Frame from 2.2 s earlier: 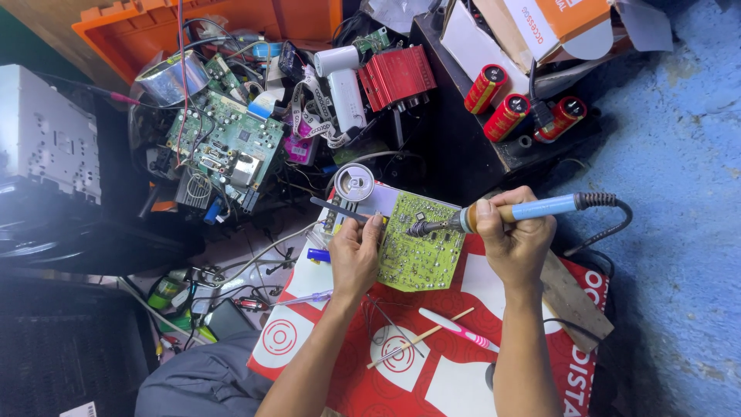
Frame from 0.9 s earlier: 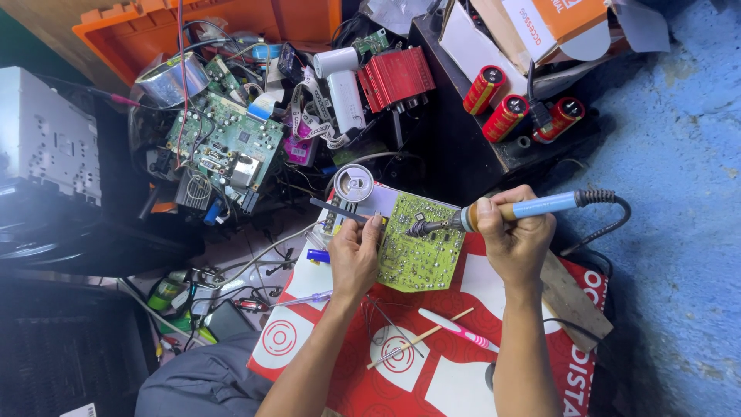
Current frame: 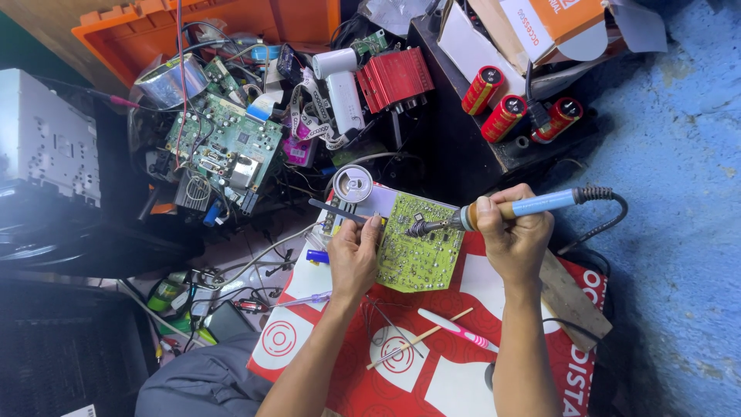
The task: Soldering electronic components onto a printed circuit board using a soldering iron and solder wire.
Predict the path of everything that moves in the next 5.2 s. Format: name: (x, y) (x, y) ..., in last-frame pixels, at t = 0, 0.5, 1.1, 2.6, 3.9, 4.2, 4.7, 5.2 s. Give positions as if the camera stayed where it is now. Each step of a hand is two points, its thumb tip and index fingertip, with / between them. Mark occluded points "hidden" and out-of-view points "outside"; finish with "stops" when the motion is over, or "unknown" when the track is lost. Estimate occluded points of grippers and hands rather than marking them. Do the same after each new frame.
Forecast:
right hand: (485, 193)/(485, 217) (486, 194)/(486, 218) (486, 193)/(488, 218) (486, 192)/(488, 219) (472, 203)/(476, 216) stops

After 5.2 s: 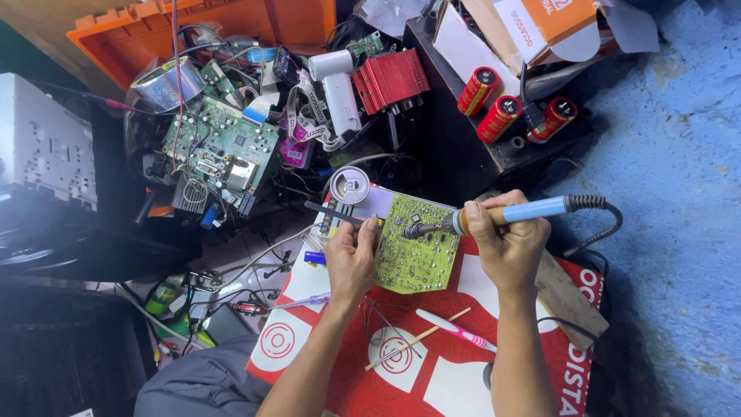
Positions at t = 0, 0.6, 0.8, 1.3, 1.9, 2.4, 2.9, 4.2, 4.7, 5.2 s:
right hand: (472, 200)/(478, 214) (485, 193)/(484, 217) (486, 194)/(485, 221) (486, 194)/(486, 215) (483, 195)/(482, 217) (475, 198)/(480, 211) (483, 198)/(483, 219) (473, 203)/(475, 219) stops

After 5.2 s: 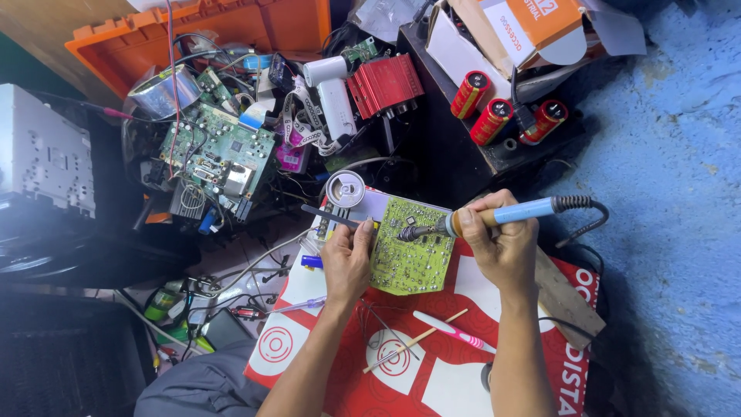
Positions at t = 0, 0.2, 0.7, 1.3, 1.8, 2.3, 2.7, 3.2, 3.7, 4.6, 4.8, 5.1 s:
right hand: (465, 206)/(468, 217) (465, 204)/(472, 213) (465, 203)/(469, 216) (472, 202)/(474, 219) (472, 205)/(474, 225) (470, 202)/(474, 219) (466, 204)/(470, 215) (484, 200)/(487, 217) (474, 200)/(477, 225) stops

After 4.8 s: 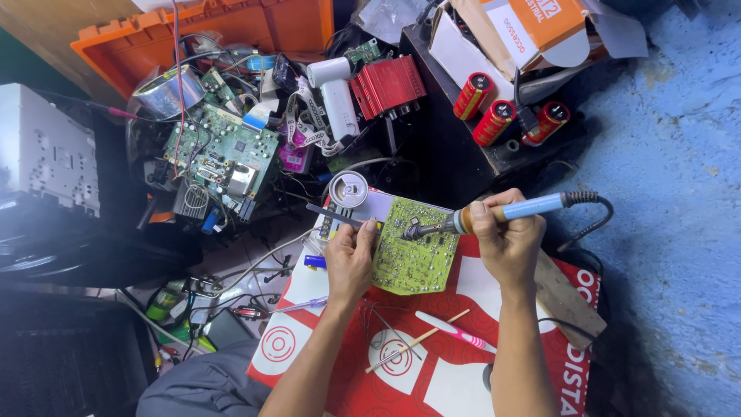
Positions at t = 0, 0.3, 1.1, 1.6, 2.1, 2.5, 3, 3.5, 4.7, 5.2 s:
right hand: (478, 199)/(480, 223) (481, 199)/(483, 223) (487, 196)/(487, 216) (485, 194)/(486, 217) (485, 193)/(484, 216) (484, 193)/(483, 215) (482, 194)/(481, 213) (488, 189)/(488, 208) (488, 188)/(486, 206) (495, 189)/(492, 205)

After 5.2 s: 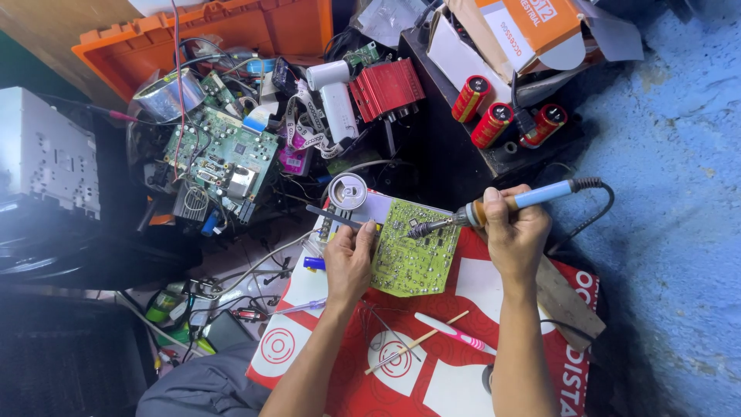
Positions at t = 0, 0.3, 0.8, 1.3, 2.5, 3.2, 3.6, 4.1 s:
blue-handled soldering iron: (494, 208) (488, 210) (487, 209) (484, 208) (450, 233) (450, 229) (442, 230) (442, 230)
metal tweezers: (345, 221) (345, 221) (345, 221) (343, 223) (347, 225) (348, 227) (347, 230) (344, 239)
left hand: (367, 222)/(372, 236) (365, 223)/(371, 235) (365, 224)/(370, 238) (369, 225)/(372, 242) (375, 227)/(376, 245) (364, 220)/(378, 244) (353, 220)/(368, 250) (329, 237)/(330, 240)
right hand: (493, 190)/(490, 206) (486, 192)/(483, 209) (485, 192)/(482, 210) (484, 190)/(481, 207) (434, 244)/(430, 238) (431, 242)/(428, 235) (423, 245)/(422, 237) (419, 244)/(419, 235)

